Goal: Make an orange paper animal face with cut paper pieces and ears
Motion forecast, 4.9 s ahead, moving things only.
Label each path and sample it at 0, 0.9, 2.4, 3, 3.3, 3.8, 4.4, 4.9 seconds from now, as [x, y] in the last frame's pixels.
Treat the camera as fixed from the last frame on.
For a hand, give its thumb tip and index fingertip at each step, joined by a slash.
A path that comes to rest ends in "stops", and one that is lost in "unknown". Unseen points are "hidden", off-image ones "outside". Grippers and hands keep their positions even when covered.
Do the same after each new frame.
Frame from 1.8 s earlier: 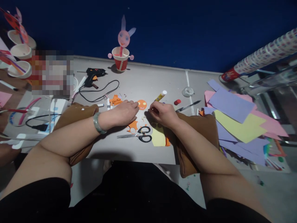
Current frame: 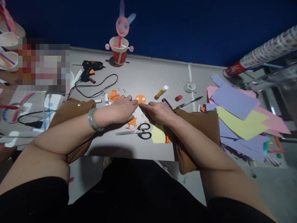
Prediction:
yellow paper offcut: [158, 134] [158, 134] [157, 128] [151, 124] [148, 123] [148, 125] [147, 126] [147, 127]
left hand: [132, 114]/[136, 108] [133, 114]/[134, 110] [143, 119]/[144, 118] [146, 112]/[145, 116] [146, 110]/[145, 115] [145, 114]/[146, 114] [144, 114]/[144, 116] [143, 115]/[143, 117]
right hand: [147, 109]/[139, 105] [148, 110]/[140, 104] [152, 115]/[153, 117] [150, 112]/[149, 110] [150, 112]/[151, 112] [150, 114]/[151, 114] [148, 117]/[149, 116] [149, 117]/[152, 119]

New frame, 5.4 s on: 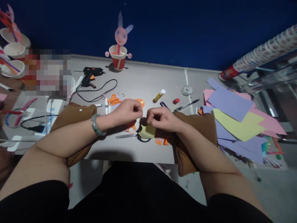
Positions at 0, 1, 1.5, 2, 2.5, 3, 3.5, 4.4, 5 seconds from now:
yellow paper offcut: [147, 131] [161, 140] stops
tiny yellow paper cutout: hidden [147, 109] [147, 108] [146, 109] [144, 104] [144, 101] [144, 97] [148, 109] [148, 108]
purple thread snips: [164, 105] hidden hidden hidden [164, 106] [162, 110] [163, 89] [165, 100] [167, 99]
left hand: [141, 114]/[140, 117] [147, 107]/[144, 113] [146, 108]/[146, 111] [145, 111]/[144, 112] [145, 104]/[143, 106] [144, 102]/[142, 104] [144, 99]/[142, 101] [149, 109]/[146, 111] [148, 109]/[145, 111]
right hand: [148, 121]/[152, 122] [146, 110]/[149, 109] [147, 107]/[151, 109] [150, 107]/[154, 108] [168, 106]/[170, 105] [161, 114]/[160, 107] [159, 99]/[167, 95] [148, 105]/[152, 109] [149, 103]/[151, 108]

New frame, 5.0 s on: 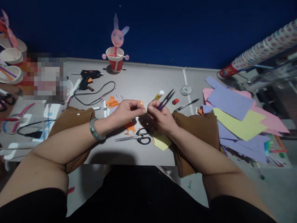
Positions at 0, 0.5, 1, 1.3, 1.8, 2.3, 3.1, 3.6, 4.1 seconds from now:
tiny yellow paper cutout: [146, 110] [144, 103] [144, 103] [144, 104] [144, 105] [143, 105] [142, 104] [141, 103] [143, 107]
purple thread snips: [166, 100] [154, 107] [146, 109] [146, 109] [145, 109] [145, 109] [149, 108] [134, 129] [136, 124]
left hand: [147, 111]/[144, 113] [145, 104]/[143, 107] [145, 104]/[142, 107] [145, 105]/[142, 107] [146, 105]/[142, 109] [145, 105]/[141, 108] [144, 104]/[142, 107] [144, 101]/[141, 105] [145, 106]/[142, 108]
right hand: [148, 106]/[149, 110] [155, 105]/[145, 118] [149, 107]/[144, 119] [148, 108]/[144, 120] [147, 108]/[144, 119] [147, 108]/[144, 120] [151, 108]/[148, 120] [133, 134]/[140, 130] [143, 109]/[144, 109]

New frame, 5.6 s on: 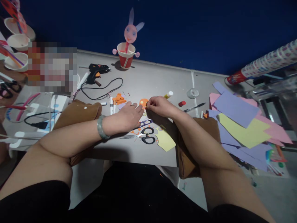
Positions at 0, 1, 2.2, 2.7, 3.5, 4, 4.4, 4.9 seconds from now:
right hand: [149, 106]/[148, 108] [147, 106]/[147, 108] [148, 107]/[148, 111] [149, 108]/[151, 110] [151, 113]/[145, 108] [152, 113]/[146, 109] [150, 107]/[148, 108] [147, 108]/[146, 109]

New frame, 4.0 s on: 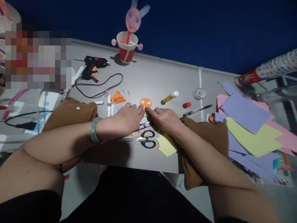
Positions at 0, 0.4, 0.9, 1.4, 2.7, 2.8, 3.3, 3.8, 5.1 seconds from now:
round orange paper face: [146, 103] [146, 103] [146, 103] [146, 103] [145, 105] [145, 104] [149, 103] [150, 104] [152, 106]
tiny yellow paper cutout: hidden [146, 108] [145, 109] hidden hidden hidden hidden hidden [153, 103]
left hand: [140, 124]/[143, 111] [140, 124]/[142, 113] [138, 124]/[142, 114] [139, 123]/[142, 115] [140, 124]/[142, 115] [142, 123]/[142, 115] [145, 106]/[145, 107] [146, 105]/[146, 108] [152, 103]/[150, 107]
right hand: [153, 114]/[147, 109] [151, 108]/[149, 109] [147, 108]/[147, 110] [147, 108]/[146, 110] [147, 107]/[147, 110] [148, 106]/[149, 109] [150, 105]/[151, 108] [149, 107]/[152, 106] [152, 104]/[155, 105]

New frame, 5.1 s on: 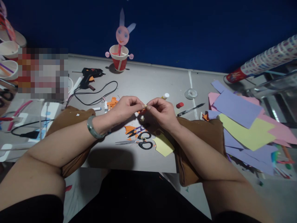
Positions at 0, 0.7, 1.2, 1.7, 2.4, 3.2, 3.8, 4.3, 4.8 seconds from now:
tiny yellow paper cutout: [145, 106] [145, 107] [146, 107] [145, 109] [146, 106] [147, 106] [142, 100] stops
left hand: [145, 106]/[143, 109] [144, 107]/[143, 108] [144, 106]/[143, 108] [145, 105]/[143, 108] [143, 108]/[147, 106] [147, 106]/[145, 106] [143, 100]/[142, 100] stops
right hand: [145, 106]/[148, 107] [147, 105]/[149, 108] [145, 107]/[148, 107] [145, 109]/[148, 110] [147, 106]/[151, 109] [148, 104]/[151, 108] [143, 110]/[144, 112] [139, 113]/[140, 113] [140, 111]/[141, 114]

